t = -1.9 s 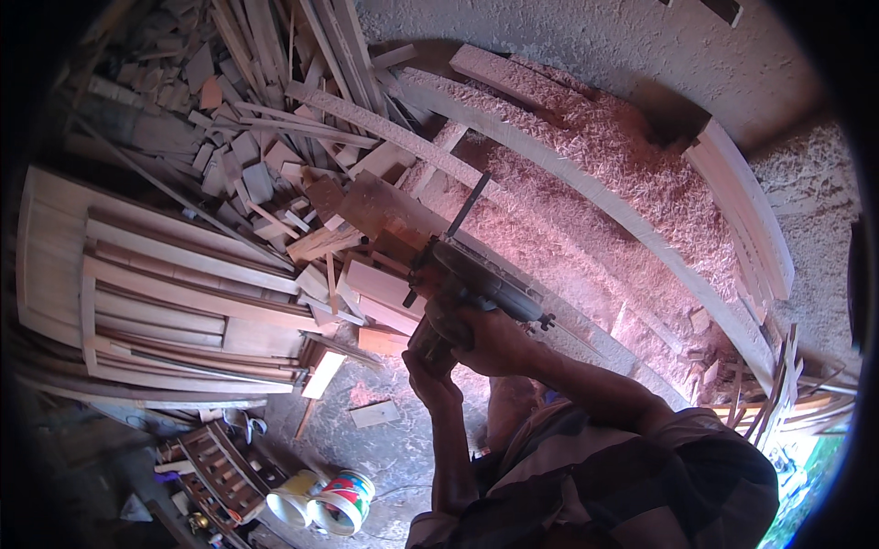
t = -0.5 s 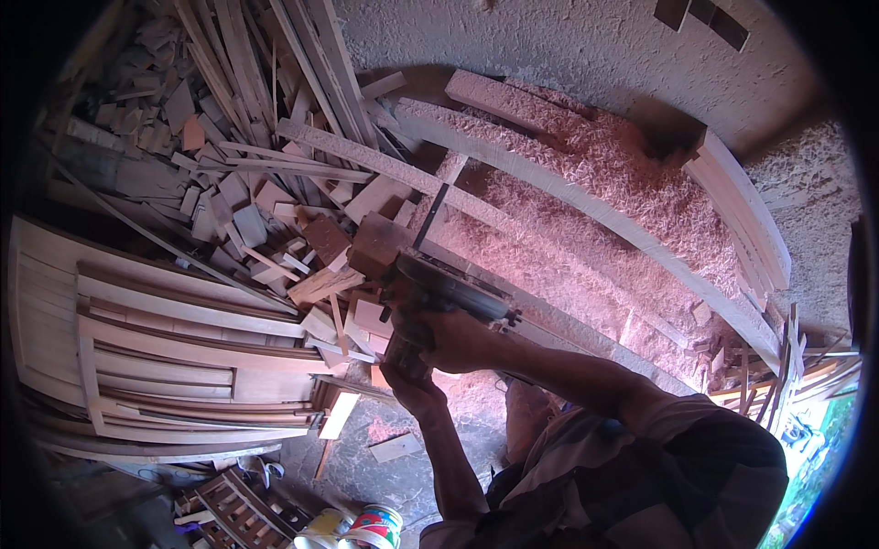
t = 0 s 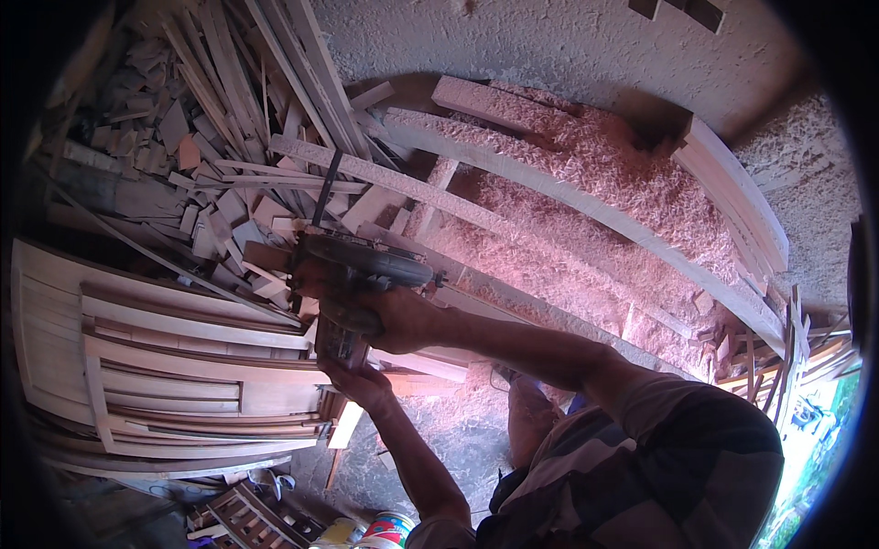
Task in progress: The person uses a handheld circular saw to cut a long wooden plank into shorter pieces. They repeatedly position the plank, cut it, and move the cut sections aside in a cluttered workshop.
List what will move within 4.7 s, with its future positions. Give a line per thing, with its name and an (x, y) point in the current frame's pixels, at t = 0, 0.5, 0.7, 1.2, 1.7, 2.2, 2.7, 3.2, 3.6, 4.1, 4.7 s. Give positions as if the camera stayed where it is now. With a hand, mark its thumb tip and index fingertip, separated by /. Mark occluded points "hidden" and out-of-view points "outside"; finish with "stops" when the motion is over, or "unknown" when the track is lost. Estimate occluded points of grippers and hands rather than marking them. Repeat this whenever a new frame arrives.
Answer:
handheld circular saw: (352, 285) (623, 303) (691, 351) (722, 401) stops
short wooden plank: (460, 299) (460, 299) (460, 299) (460, 299) (460, 299) (468, 309) (507, 319) (545, 335) (534, 328) (530, 324) (510, 325)
left hand: (318, 363)/(320, 335) (553, 361)/(536, 331) (633, 396)/(626, 354) (681, 417)/(690, 392) (680, 407)/(685, 382) (527, 299)/(472, 314) (551, 336)/(529, 316) (557, 380)/(563, 332) (553, 347)/(533, 323) (579, 330)/(525, 335) (558, 332)/(515, 340)
right hand: (367, 336)/(347, 306) (625, 365)/(628, 336) (689, 394)/(696, 373) (707, 417)/(712, 407) (701, 418)/(710, 406) (696, 418)/(711, 403) (697, 417)/(711, 404) (698, 418)/(712, 405) (701, 417)/(714, 404) stops

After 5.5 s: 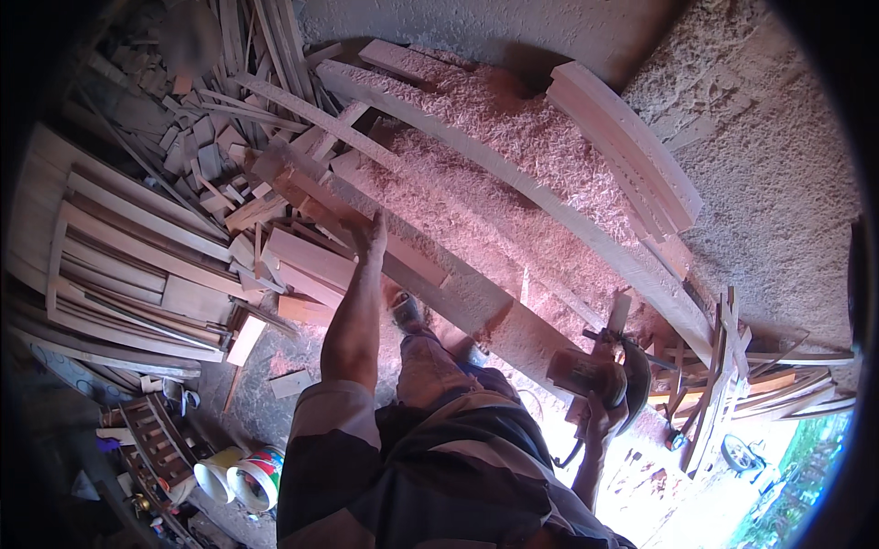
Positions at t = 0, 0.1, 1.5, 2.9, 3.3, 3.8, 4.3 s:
handheld circular saw: (606, 375) (599, 372) (458, 311) (438, 297) (421, 284) (397, 266) (390, 258)
short wooden plank: (364, 232) (361, 235) (357, 228) (342, 215) (328, 203) (318, 195) (308, 182)
left hand: (375, 217)/(339, 220) (372, 219)/(335, 216) (395, 269)/(406, 231) (381, 264)/(397, 228) (368, 247)/(380, 215) (349, 239)/(360, 202) (345, 238)/(360, 202)
right hand: (591, 394)/(607, 378) (588, 398)/(601, 377) (468, 365)/(465, 330) (454, 350)/(451, 318) (436, 335)/(433, 305) (411, 316)/(409, 286) (397, 307)/(398, 281)

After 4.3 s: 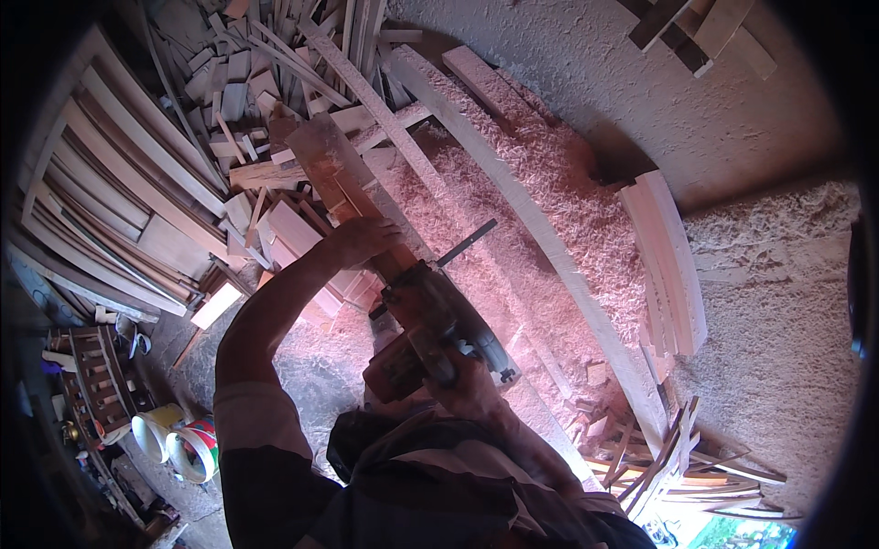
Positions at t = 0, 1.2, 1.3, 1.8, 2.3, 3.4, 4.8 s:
handheld circular saw: (433, 325) (393, 277) (390, 270) (373, 244) (357, 221) (335, 191) (521, 303)
short wooden plank: (368, 213) (352, 203) stops
left hand: (371, 265)/(401, 235) (317, 317)/(334, 314) (320, 318)/(343, 314) (301, 287)/(331, 273) (287, 262)/(315, 248) (267, 228)/(291, 216) (447, 303)/(469, 282)
right hand: (429, 379)/(434, 351) (377, 322)/(387, 295) (371, 317)/(381, 292) (351, 292)/(359, 268) (334, 267)/(343, 242) (307, 226)/(316, 206) (481, 337)/(497, 320)

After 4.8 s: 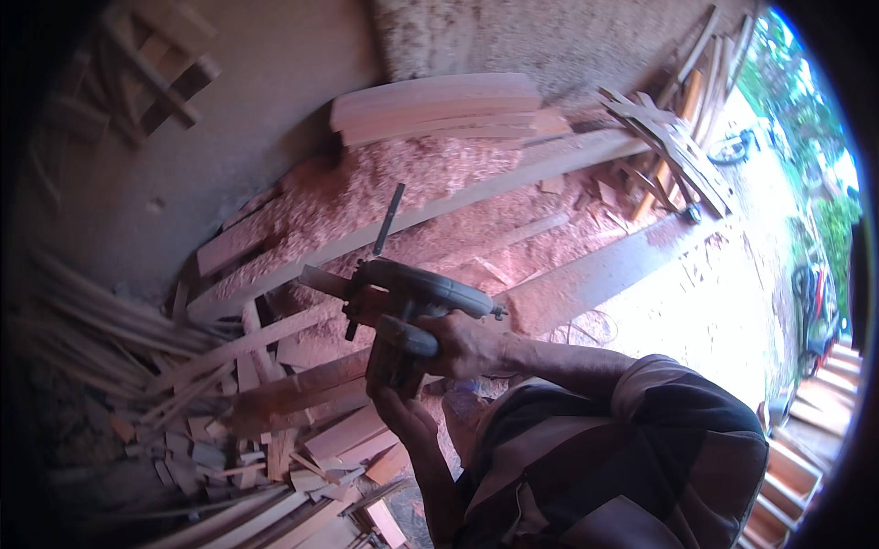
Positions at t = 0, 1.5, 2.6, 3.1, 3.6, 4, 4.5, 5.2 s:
handheld circular saw: (407, 313) (608, 265) stops
short wooden plank: (336, 402) (374, 375) (368, 464) (367, 446) stops
short wooden plank: (434, 93) (434, 93) (434, 93) (434, 93) (438, 102) (429, 132) (407, 312) (398, 368)
left hand: (385, 386)/(381, 350) (372, 357)/(334, 386) (360, 452)/(352, 467) (371, 296)/(361, 297) (449, 101)/(452, 120) (422, 142)/(419, 146) (416, 331)/(413, 342) (435, 354)/(398, 386)
right hand: (422, 366)/(413, 344) (592, 297)/(598, 272) (604, 286)/(606, 268) (596, 297)/(604, 273) (593, 297)/(593, 275) (591, 298)/(594, 275) (594, 301)/(598, 274) (595, 295)/(599, 270)

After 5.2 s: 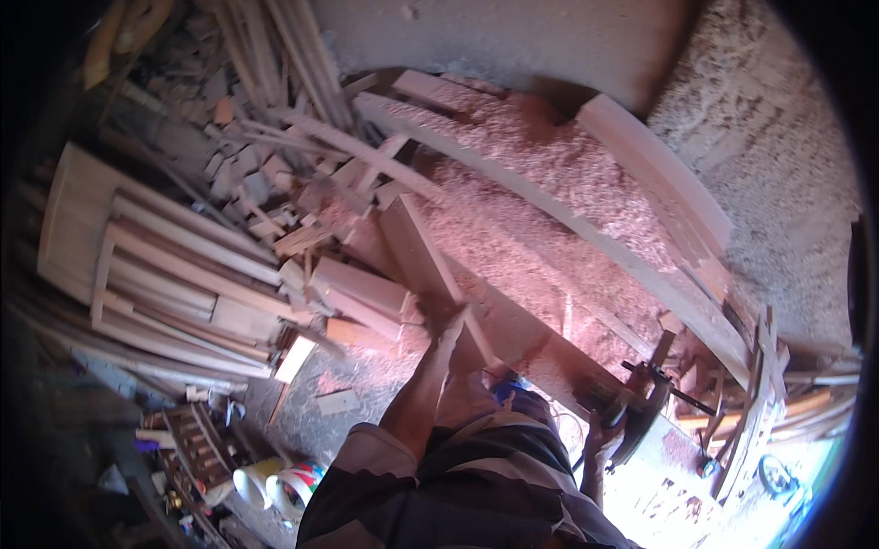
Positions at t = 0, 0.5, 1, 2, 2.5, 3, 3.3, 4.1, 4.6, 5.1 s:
handheld circular saw: (632, 409) (630, 407) (630, 408) (606, 391) (500, 359) (495, 349) (497, 347) (473, 332) (452, 317) (433, 304)
short wooden plank: (437, 281) (430, 299) (423, 270) (410, 263) (403, 278) (402, 269) (403, 268) (388, 258) (377, 248) (367, 240)
left hand: (467, 306)/(421, 293) (459, 311)/(425, 299) (448, 275)/(411, 274) (426, 265)/(393, 251) (438, 323)/(444, 264) (441, 297)/(449, 270) (439, 295)/(449, 270) (428, 299)/(441, 267) (410, 285)/(419, 252) (398, 277)/(405, 242)
right hand: (595, 413)/(618, 404) (595, 412)/(620, 399) (598, 414)/(624, 402) (593, 421)/(610, 392) (519, 407)/(513, 371) (504, 396)/(501, 363) (504, 396)/(500, 363) (487, 378)/(483, 347) (466, 364)/(462, 333) (445, 352)/(442, 317)

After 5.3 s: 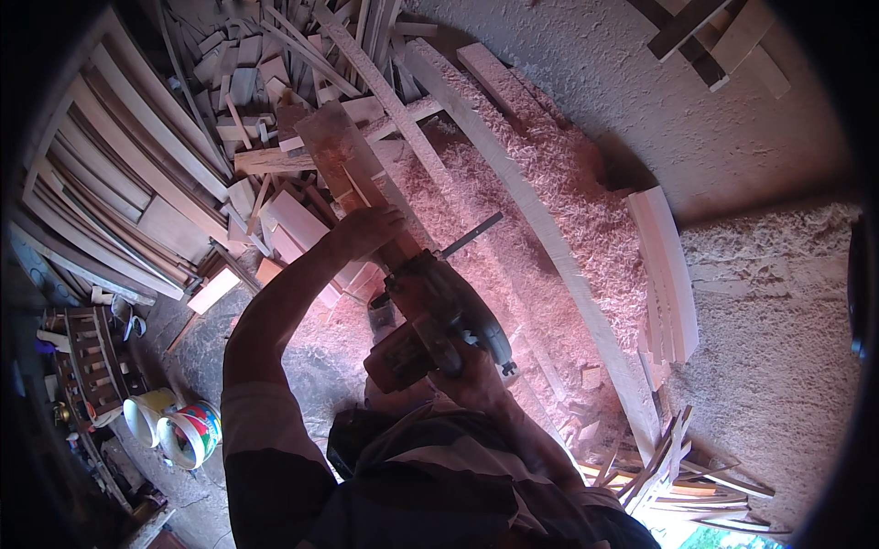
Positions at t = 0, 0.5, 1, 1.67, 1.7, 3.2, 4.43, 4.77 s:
handheld circular saw: (433, 318) (418, 299) (407, 281) (381, 251) (380, 249) (349, 196) (322, 154) (296, 111)
short wooden plank: (378, 215) (374, 213) (374, 210) (357, 196) (356, 193) (369, 180) stops
left hand: (379, 255)/(405, 221) (370, 244)/(395, 209) (359, 229)/(381, 195) (336, 212)/(361, 175) (335, 211)/(361, 174) (279, 230)/(308, 221) (253, 186)/(279, 178) (232, 156)/(247, 139)
right hand: (432, 377)/(436, 341) (415, 353)/(421, 321) (399, 332)/(407, 304) (366, 302)/(375, 272) (365, 300)/(373, 270) (326, 232)/(335, 206) (291, 173)/(299, 159) (287, 152)/(295, 123)

